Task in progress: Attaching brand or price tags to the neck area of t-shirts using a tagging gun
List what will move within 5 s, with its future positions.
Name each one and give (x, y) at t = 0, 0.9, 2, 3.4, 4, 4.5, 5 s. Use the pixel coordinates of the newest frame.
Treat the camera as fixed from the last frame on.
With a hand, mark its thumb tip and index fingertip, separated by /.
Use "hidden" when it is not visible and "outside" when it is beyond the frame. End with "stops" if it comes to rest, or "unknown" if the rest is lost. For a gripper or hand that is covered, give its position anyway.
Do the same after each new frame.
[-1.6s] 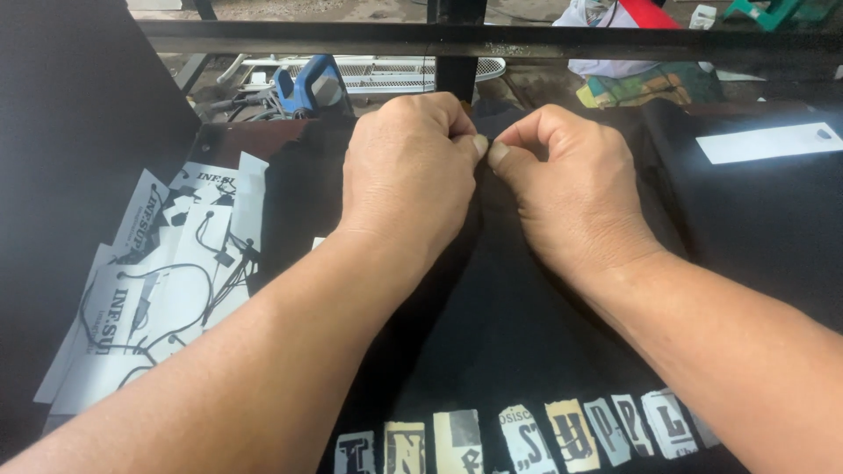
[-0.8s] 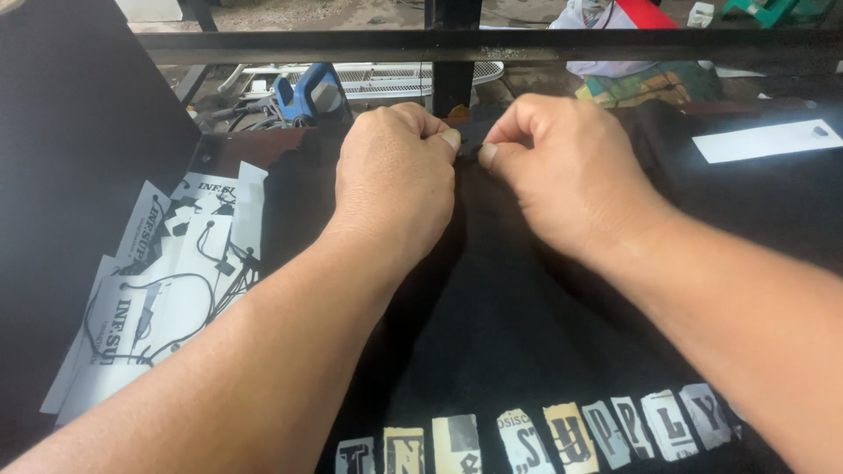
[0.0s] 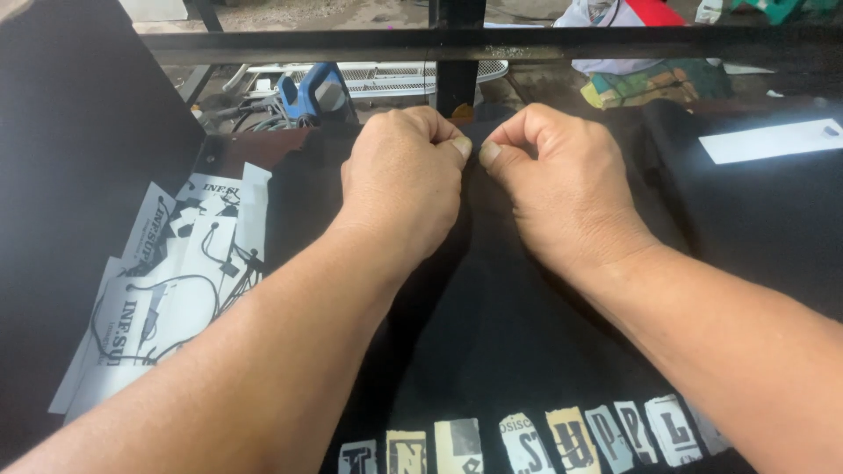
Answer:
right hand: (490, 149)/(486, 165) (487, 168)/(482, 172) (490, 163)/(492, 180) (494, 147)/(492, 166) (495, 147)/(493, 167) (491, 150)/(491, 167) (487, 166)/(486, 159)

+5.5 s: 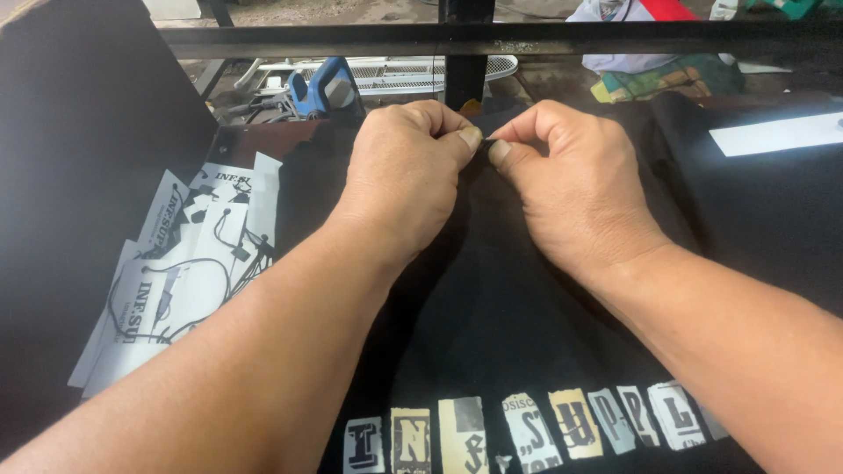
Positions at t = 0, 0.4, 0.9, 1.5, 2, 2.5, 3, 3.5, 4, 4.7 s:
right hand: (496, 148)/(493, 156) (496, 151)/(493, 160) (500, 159)/(500, 166) (508, 142)/(510, 144) (503, 141)/(503, 149) (502, 141)/(501, 151) stops

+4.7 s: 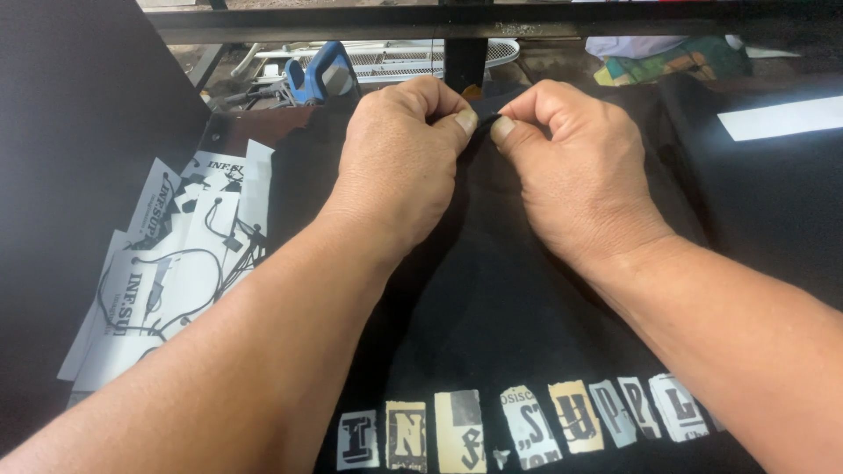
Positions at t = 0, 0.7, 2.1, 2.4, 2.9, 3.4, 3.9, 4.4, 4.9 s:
left hand: (470, 117)/(467, 142) (471, 115)/(472, 142) (482, 130)/(487, 141) (486, 116)/(474, 144) (464, 124)/(458, 142) (472, 119)/(469, 138) (472, 122)/(469, 143) (463, 116)/(458, 134) (474, 123)/(470, 141)
right hand: (498, 125)/(499, 139) (500, 126)/(493, 134) (512, 148)/(499, 137) (504, 140)/(500, 143) (506, 133)/(499, 139) stops

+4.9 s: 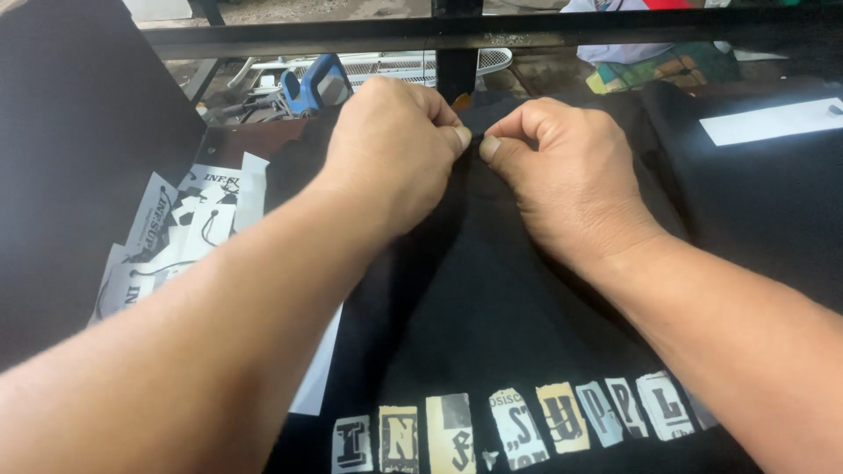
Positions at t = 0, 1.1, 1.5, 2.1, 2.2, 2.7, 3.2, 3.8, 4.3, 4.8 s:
left hand: (462, 133)/(459, 151) (474, 138)/(472, 152) (454, 132)/(467, 144) (470, 142)/(469, 155) (466, 135)/(465, 154) (472, 93)/(448, 148) (445, 144)/(448, 158) (452, 129)/(458, 155) (462, 131)/(466, 159) (452, 127)/(452, 153)
right hand: (489, 143)/(486, 153) (518, 164)/(504, 147) (519, 163)/(504, 145) (514, 162)/(497, 148) (512, 157)/(498, 142) (504, 159)/(491, 154) (499, 154)/(490, 152) (493, 139)/(493, 154) (494, 143)/(488, 157) (500, 140)/(490, 152)

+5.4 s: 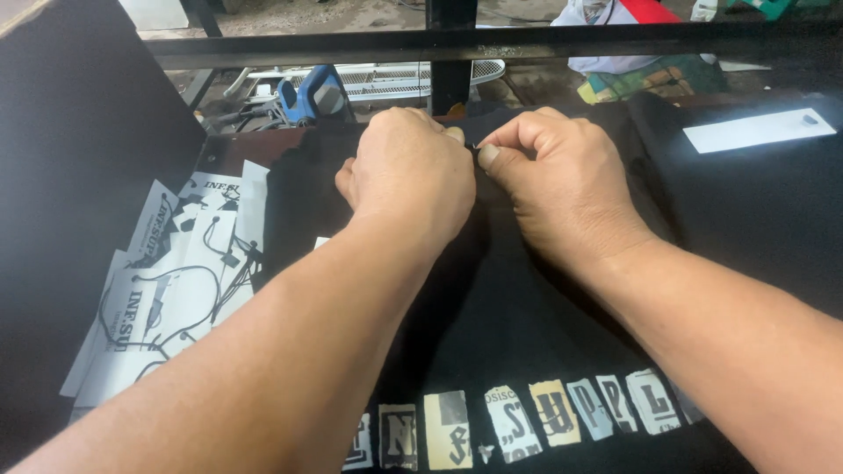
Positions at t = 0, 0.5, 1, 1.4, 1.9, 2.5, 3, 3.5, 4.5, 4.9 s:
sewing needle with black thread: (476, 146) (473, 147) (473, 143) (472, 146) (474, 144) (476, 147) (476, 145) (472, 141) (479, 117) (467, 137)
left hand: (362, 193)/(408, 168) (435, 125)/(448, 137) (437, 133)/(456, 135) (450, 146)/(449, 160) (457, 137)/(458, 156) (450, 128)/(462, 144) (459, 141)/(458, 162) (461, 144)/(462, 172) (452, 138)/(461, 150) (462, 153)/(454, 166)
right hand: (489, 153)/(483, 165) (484, 157)/(477, 160) (485, 154)/(476, 155) (486, 153)/(477, 159) (486, 150)/(480, 162) (485, 155)/(481, 162) (485, 153)/(482, 162) (481, 146)/(477, 159) (489, 110)/(505, 140) (482, 133)/(471, 144)

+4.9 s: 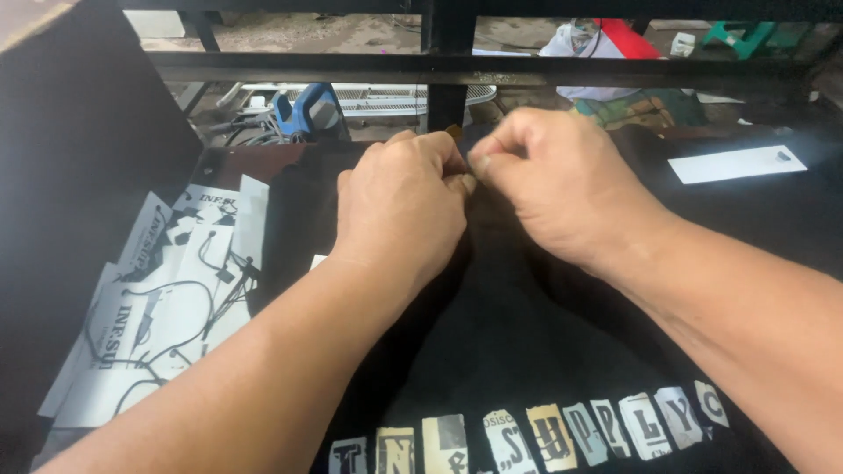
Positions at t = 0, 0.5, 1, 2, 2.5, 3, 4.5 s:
black t-shirt with cut-out letter print: (487, 340) (487, 339) (485, 339) (486, 336) (485, 342) (477, 338) (531, 397)
sewing needle with black thread: (470, 163) (469, 166) (467, 166) (489, 159) (499, 158) (640, 144) (723, 357)
left hand: (465, 178)/(456, 189) (454, 174)/(453, 186) (455, 173)/(455, 185) (472, 161)/(474, 184) (469, 157)/(468, 189) (440, 173)/(447, 183) outside/(725, 335)
right hand: (485, 160)/(473, 170) (481, 160)/(483, 173) (485, 166)/(477, 184) (496, 148)/(503, 176) (509, 148)/(513, 173) (655, 141)/(635, 161) (741, 356)/(734, 387)

